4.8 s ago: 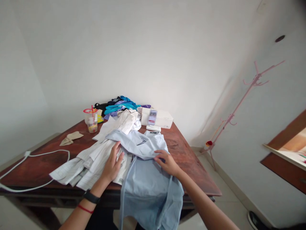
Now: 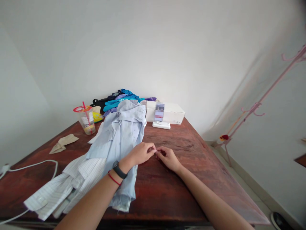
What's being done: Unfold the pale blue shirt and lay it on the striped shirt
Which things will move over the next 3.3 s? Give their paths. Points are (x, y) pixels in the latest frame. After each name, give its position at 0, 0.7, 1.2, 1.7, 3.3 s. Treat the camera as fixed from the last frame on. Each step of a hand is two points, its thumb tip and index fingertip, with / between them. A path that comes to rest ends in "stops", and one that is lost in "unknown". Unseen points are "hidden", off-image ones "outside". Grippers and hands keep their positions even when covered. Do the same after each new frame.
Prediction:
left hand: (156, 151)/(156, 153) (158, 153)/(158, 153) (159, 155)/(158, 153) (158, 153)/(158, 154) (128, 121)/(122, 118)

